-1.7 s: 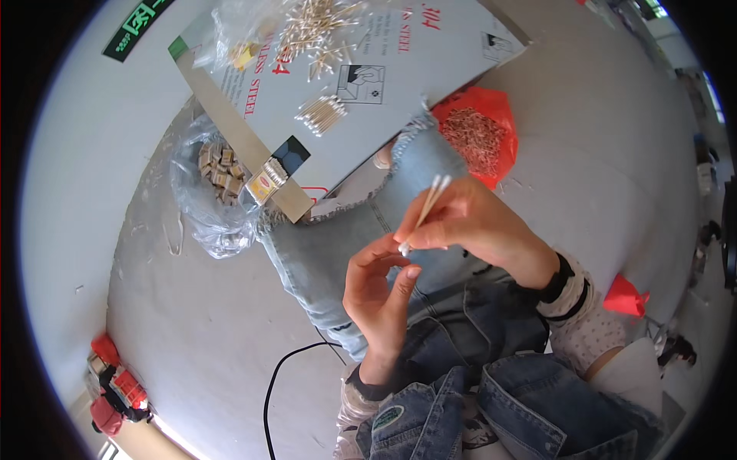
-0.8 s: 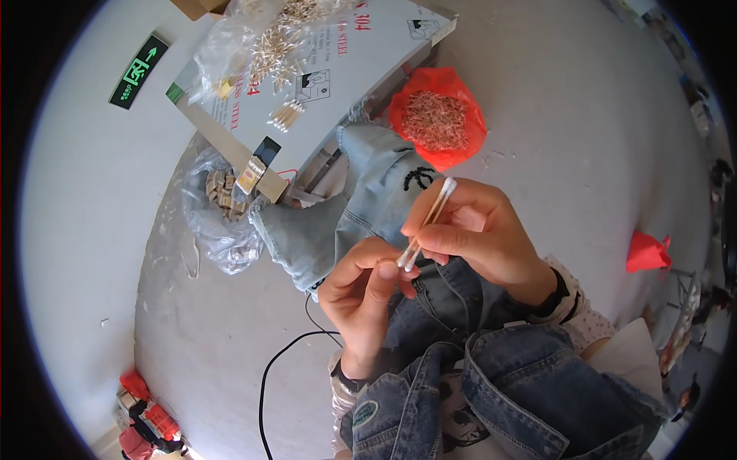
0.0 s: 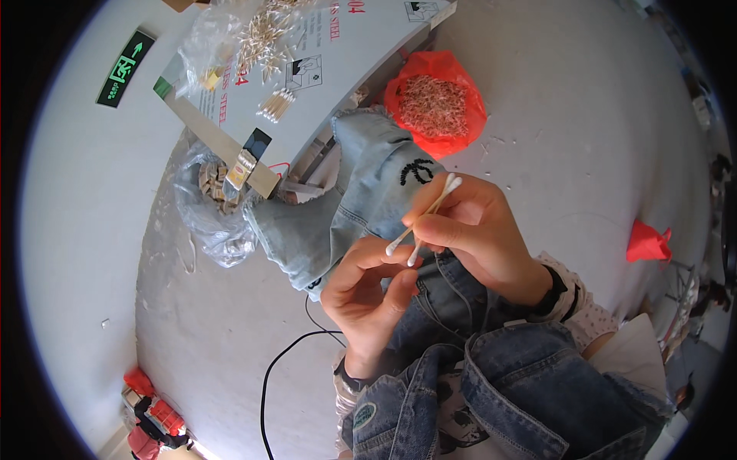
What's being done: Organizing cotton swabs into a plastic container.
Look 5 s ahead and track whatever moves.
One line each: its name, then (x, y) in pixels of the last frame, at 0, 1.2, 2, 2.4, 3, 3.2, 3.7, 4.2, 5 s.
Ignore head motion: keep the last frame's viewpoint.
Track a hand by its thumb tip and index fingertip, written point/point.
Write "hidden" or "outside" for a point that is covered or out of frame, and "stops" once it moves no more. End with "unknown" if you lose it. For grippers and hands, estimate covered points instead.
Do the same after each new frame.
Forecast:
row of wooden cotton swabs: (275, 106) (275, 106) (275, 102) (273, 103) (290, 115) (288, 115) (288, 114) (285, 111) (294, 114)
small bunch of cotton swabs: hidden hidden hidden hidden hidden hidden (297, 63) (292, 64) (320, 84)
left hand: (403, 266)/(401, 250) (266, 172)/(267, 162) (235, 112)/(241, 108) (244, 112)/(242, 111) (274, 109)/(269, 108) (269, 108)/(265, 108) (273, 110)/(269, 109) (269, 106)/(265, 105) (330, 122)/(282, 111)
right hand: (419, 225)/(413, 221) (441, 76)/(446, 68) (276, 71)/(272, 77) (283, 68)/(278, 74) (293, 54)/(288, 58) (290, 61)/(287, 61) (300, 51)/(298, 58) (285, 67)/(284, 73) (322, 72)/(315, 83)

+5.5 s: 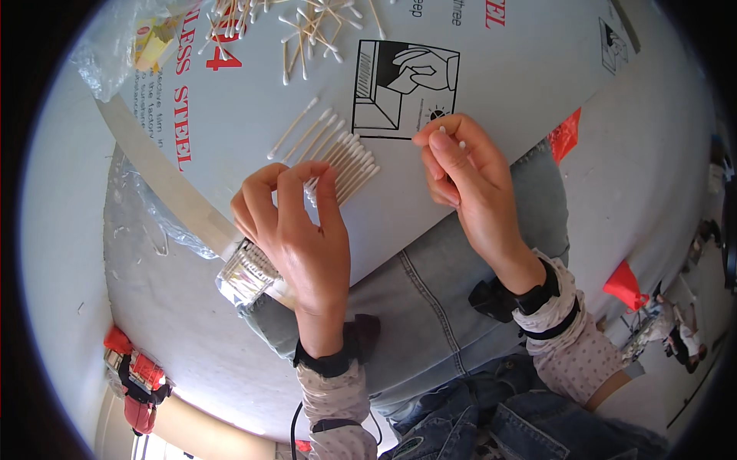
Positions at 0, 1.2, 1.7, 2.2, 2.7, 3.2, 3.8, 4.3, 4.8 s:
small bunch of cotton swabs: (450, 143) (594, 159) hidden hidden hidden hidden hidden hidden hidden
left hand: (327, 176)/(319, 170) (315, 243)/(297, 227) (275, 267)/(255, 230) unknown
right hand: (440, 133)/(419, 145) (574, 162)/(565, 136) (569, 127)/(579, 89) (368, 185)/(337, 97) (371, 135)/(343, 76) (367, 115)/(327, 77) (433, 116)/(402, 81) (435, 110)/(403, 80) (437, 109)/(404, 83)

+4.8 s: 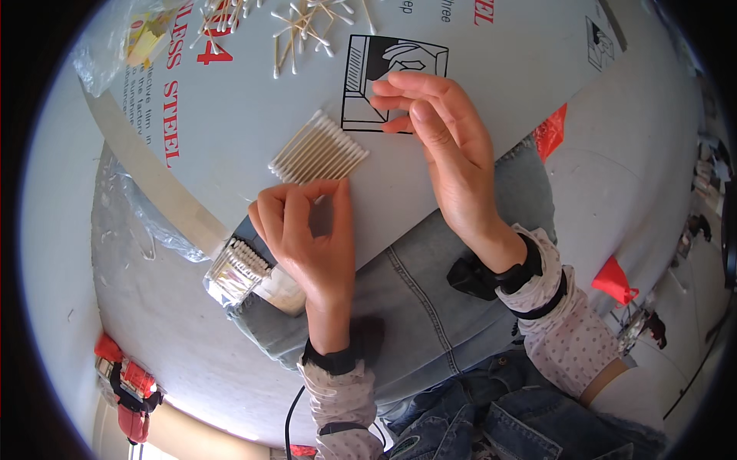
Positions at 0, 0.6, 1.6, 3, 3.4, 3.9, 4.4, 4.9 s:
row of wooden cotton swabs: (318, 153) (315, 151) (331, 148) (331, 148) (333, 149) (335, 150) (347, 169) (344, 177)
left hand: (337, 192)/(329, 188) (294, 202)/(217, 154) unknown
right hand: (425, 102)/(393, 77) (405, 74)/(361, 45) (402, 141)/(384, 145) (390, 124)/(363, 124) (386, 118)/(356, 120) (377, 110)/(345, 110) (381, 103)/(353, 89) (382, 106)/(356, 92)

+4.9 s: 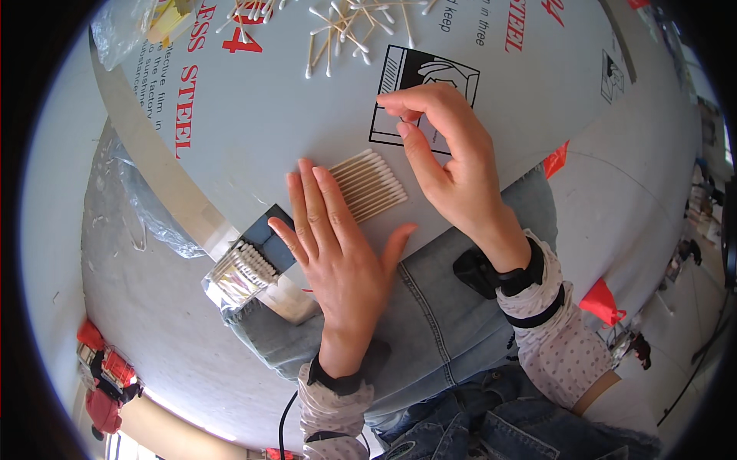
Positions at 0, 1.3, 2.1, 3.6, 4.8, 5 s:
row of wooden cotton swabs: (363, 187) (350, 184) (291, 223) hidden hidden hidden
clear swab packet with yellow label: (238, 276) (260, 238) (275, 238) (253, 261) (383, 241) (390, 219)
left hand: (414, 224)/(318, 170) (199, 237)/(227, 242) (208, 230)/(243, 234) (261, 284)/(232, 259) (392, 266)/(381, 227) (393, 242)/(390, 227)
right hand: (411, 121)/(389, 103) (359, 131)/(317, 90) (281, 173)/(248, 140) (234, 256)/(216, 219) (434, 268)/(429, 246) (415, 239)/(421, 227)

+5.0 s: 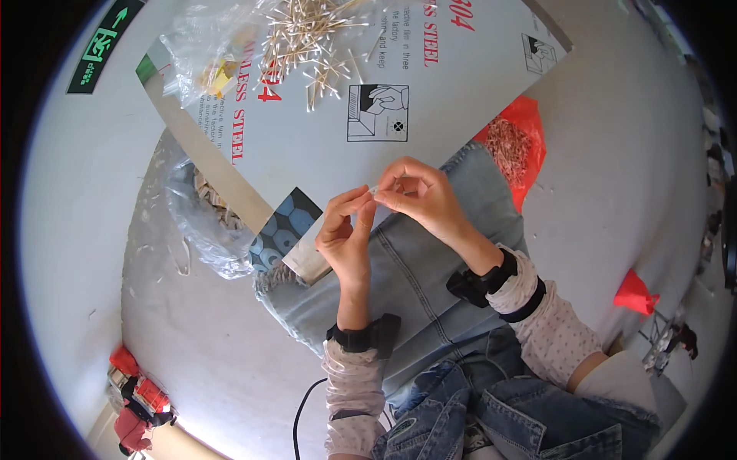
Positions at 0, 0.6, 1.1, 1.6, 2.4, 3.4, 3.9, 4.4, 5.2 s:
clear swab packet with yellow label: (372, 195) (375, 199) (377, 198) (379, 211) hidden (464, 431) (467, 429) (470, 438) (470, 430)
left hand: (371, 205)/(366, 193) (362, 206)/(361, 191) (366, 203)/(354, 183) (371, 220)/(362, 203) (486, 431)/(472, 428) outside/(383, 452) (498, 439)/(462, 426) (503, 443)/(481, 433) (500, 438)/(464, 424)
right hand: (381, 196)/(385, 189) (383, 192)/(390, 184) (385, 188)/(390, 181) (403, 200)/(396, 199) (505, 449)/(505, 430) (495, 417)/(499, 416) (474, 393)/(470, 384) (465, 408)/(467, 397) (466, 402)/(473, 398)

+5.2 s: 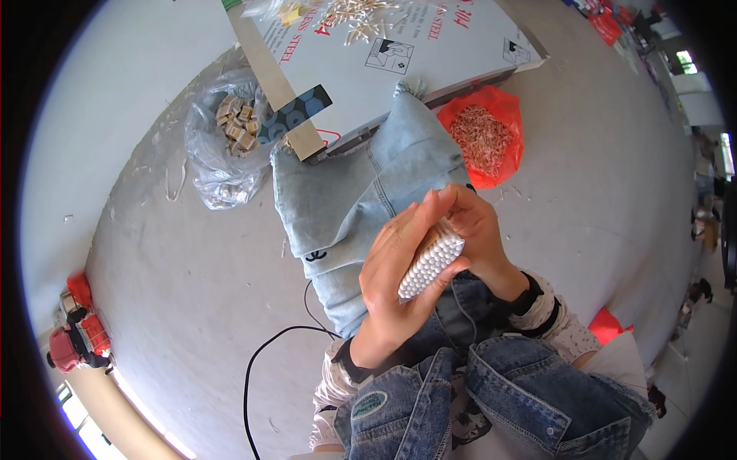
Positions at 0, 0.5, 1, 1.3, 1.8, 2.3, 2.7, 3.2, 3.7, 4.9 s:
clear swab packet with yellow label: (432, 260) (454, 268) (469, 245) (483, 243) (475, 243) (446, 241) (429, 242) (426, 238) (403, 227) (421, 245)
left hand: (471, 266)/(425, 194) (471, 283)/(473, 230) (485, 316)/(445, 209) (470, 307)/(447, 232) (469, 299)/(448, 233) (466, 287)/(429, 221) (453, 276)/(411, 217) (447, 269)/(406, 216) (409, 228)/(382, 229) (435, 265)/(397, 250)
right hand: (427, 236)/(435, 217) (436, 227)/(443, 203) (481, 208)/(499, 197) (492, 203)/(518, 195) (481, 202)/(512, 198) (455, 210)/(464, 205) (428, 225)/(439, 219) (421, 227)/(434, 219) (416, 255)/(409, 234) (432, 240)/(430, 205)

